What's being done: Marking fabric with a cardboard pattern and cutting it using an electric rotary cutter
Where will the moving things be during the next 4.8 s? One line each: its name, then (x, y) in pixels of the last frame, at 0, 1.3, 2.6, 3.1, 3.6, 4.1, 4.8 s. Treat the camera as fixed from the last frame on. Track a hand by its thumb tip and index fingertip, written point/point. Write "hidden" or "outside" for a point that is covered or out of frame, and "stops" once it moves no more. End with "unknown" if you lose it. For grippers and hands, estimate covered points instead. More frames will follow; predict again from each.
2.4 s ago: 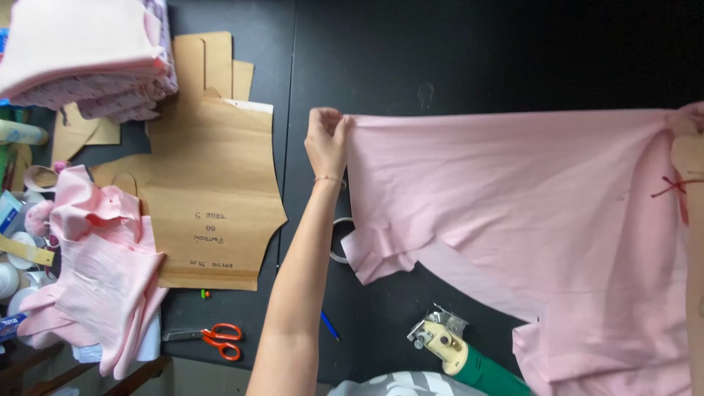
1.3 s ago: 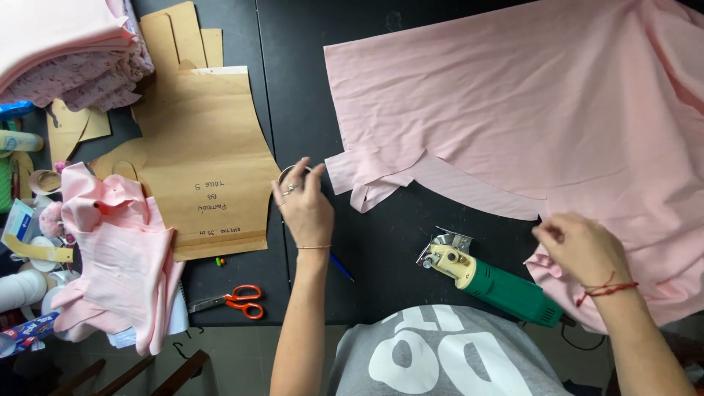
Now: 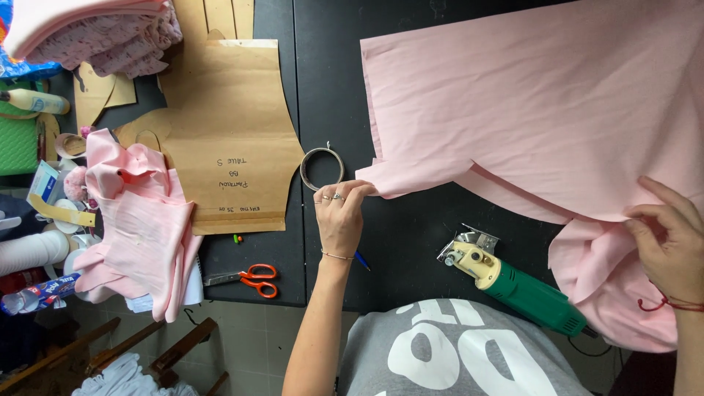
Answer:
large pink fabric piece: (556, 126) (579, 120) (622, 112) (631, 82) (647, 61) (629, 76) (514, 145)
left hand: (349, 188)/(371, 189) (347, 190)/(358, 190) (439, 81)/(429, 48) (506, 72)/(512, 37) (460, 46)/(457, 10) (439, 70)/(423, 35) (300, 215)/(286, 199)
right hand: (632, 216)/(629, 215) (605, 226)/(601, 226) (559, 151)/(589, 115) (504, 106)/(517, 67) (515, 73)/(541, 27) (617, 48)/(665, 10) (369, 246)/(372, 233)

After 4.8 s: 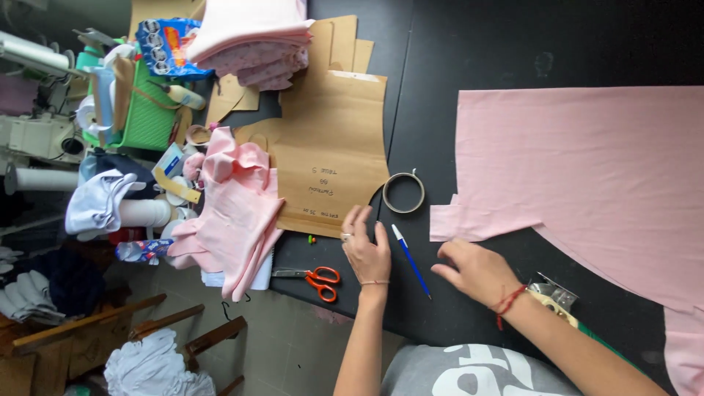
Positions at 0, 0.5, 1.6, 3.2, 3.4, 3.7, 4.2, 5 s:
labelled cardboard trouser pattern: (332, 160) (329, 153) (614, 155) (658, 165) (669, 157) (616, 167) stops
blue pen with white cap: (410, 260) (413, 255) outside hidden hidden outside outside outside
left hand: (378, 226)/(371, 209) (303, 209)/(295, 212) (459, 202)/(467, 195) (485, 159)/(487, 158) (493, 139)/(485, 137) (486, 169)/(478, 138) (479, 174)/(484, 141) (481, 169)/(490, 139)
right hand: (436, 269)/(440, 258) (429, 281)/(436, 277) outside unknown

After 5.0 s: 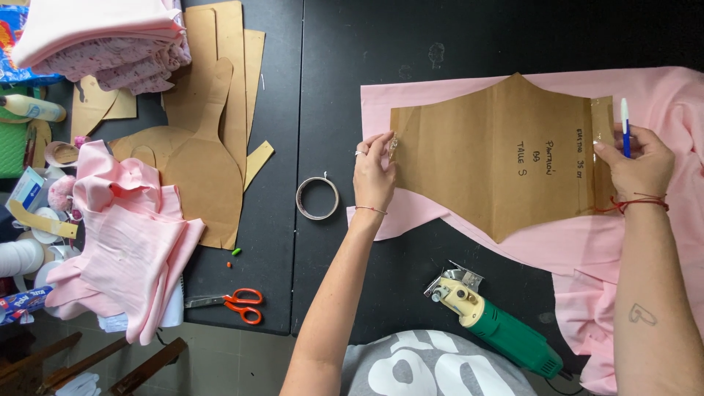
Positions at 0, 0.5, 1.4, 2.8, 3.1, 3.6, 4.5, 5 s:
blue pen with white cap: (626, 130) (621, 128) (622, 122) (626, 130) (624, 128) (649, 119) (396, 118) (431, 92)
left hand: (387, 166)/(392, 134) (379, 181)/(378, 160) (389, 190)/(391, 169) (512, 173)/(525, 96) (513, 162)/(520, 112) (513, 203)/(496, 145) (495, 194)/(476, 153) (499, 197)/(485, 149)
right hand: (597, 144)/(615, 128) (595, 144)/(612, 125) (597, 140)/(612, 121) (598, 143)/(614, 122) (597, 142)/(613, 121) (621, 131)/(620, 124) (388, 129)/(385, 129) (415, 98)/(416, 93)

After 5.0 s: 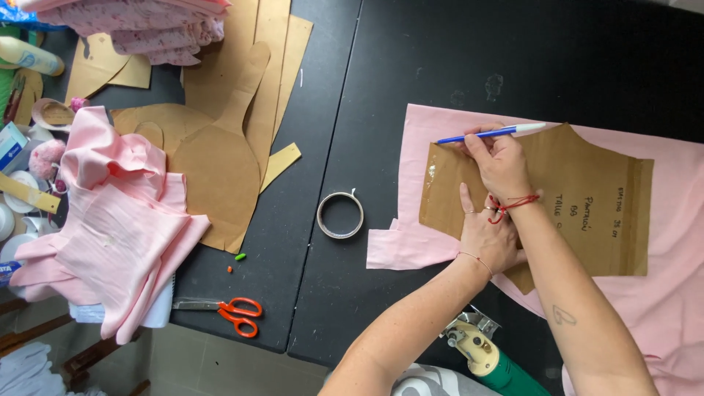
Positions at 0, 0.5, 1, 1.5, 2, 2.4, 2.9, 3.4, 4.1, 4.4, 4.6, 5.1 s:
labelled cardboard trouser pattern: (541, 207) (541, 207) (541, 207) (541, 207) (541, 207) (541, 207) (541, 207) (541, 207) (541, 207) (541, 207) (541, 207) (562, 214)
blue pen with white cap: (489, 134) (635, 125) (648, 162) outside (695, 283) (699, 336) (589, 291) (688, 275) (479, 239) (531, 263) (577, 304) (593, 316)
left hand: (537, 254)/(530, 201) (554, 253)/(551, 192) (559, 252)/(560, 193) (607, 242)/(636, 220) (627, 278)/(661, 220) (609, 268)/(637, 233) (544, 285)/(585, 257) (549, 284)/(597, 266) (423, 217)/(435, 215) (420, 218)/(434, 214) (417, 217)/(435, 215) (454, 223)/(431, 201)
right hand: (472, 137)/(472, 131) (605, 122)/(604, 123) (643, 153)/(640, 153) outside (702, 267)/(703, 262) (700, 319)/outside (577, 295)/(575, 292) (669, 279)/(668, 276) (468, 246)/(462, 235) (508, 267)/(506, 260) (554, 305)/(551, 302) (578, 330)/(596, 335)

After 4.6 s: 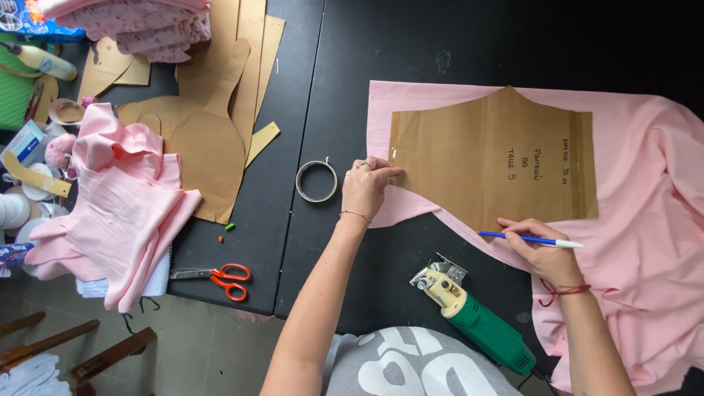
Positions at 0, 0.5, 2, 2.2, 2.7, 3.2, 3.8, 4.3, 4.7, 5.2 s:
labelled cardboard trouser pattern: (498, 163) (514, 164) outside outside hidden hidden hidden hidden hidden hidden
blue pen with white cap: (530, 239) (554, 258) (558, 245) stops
green electric rotary cutter: (475, 319) (475, 319) (475, 319) (475, 319) (475, 319) (480, 313) (470, 315) (475, 318) (478, 297) (498, 269)
left hand: (384, 176)/(400, 172) (414, 173)/(396, 160) outside outside outside (451, 295)/(454, 293) (489, 222)/(489, 218) (495, 199)/(494, 202) (495, 200)/(490, 205) (490, 196)/(495, 206)
right hand: (504, 235)/(502, 233) (536, 265)/(554, 271) outside outside outside (470, 332)/(492, 306) (461, 297)/(479, 311) (464, 291)/(485, 302) (472, 268)/(488, 284) (499, 237)/(505, 251)

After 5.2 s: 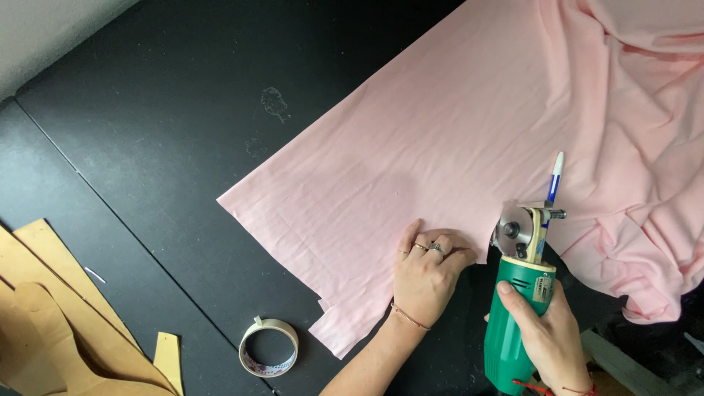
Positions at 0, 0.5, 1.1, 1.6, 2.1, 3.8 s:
green electric rotary cutter: (520, 297) (543, 256) (585, 211) (644, 205) (656, 183) hidden
left hand: (460, 247)/(473, 254) (457, 244)/(469, 252) (456, 247)/(469, 262) (504, 281)/(491, 280) (571, 199)/(573, 173) (520, 307)/(526, 289)
right hand: (504, 285)/(516, 282) (530, 234)/(530, 238) (580, 185)/(564, 183) (637, 217)/(632, 200) (655, 203)/(647, 192) unknown

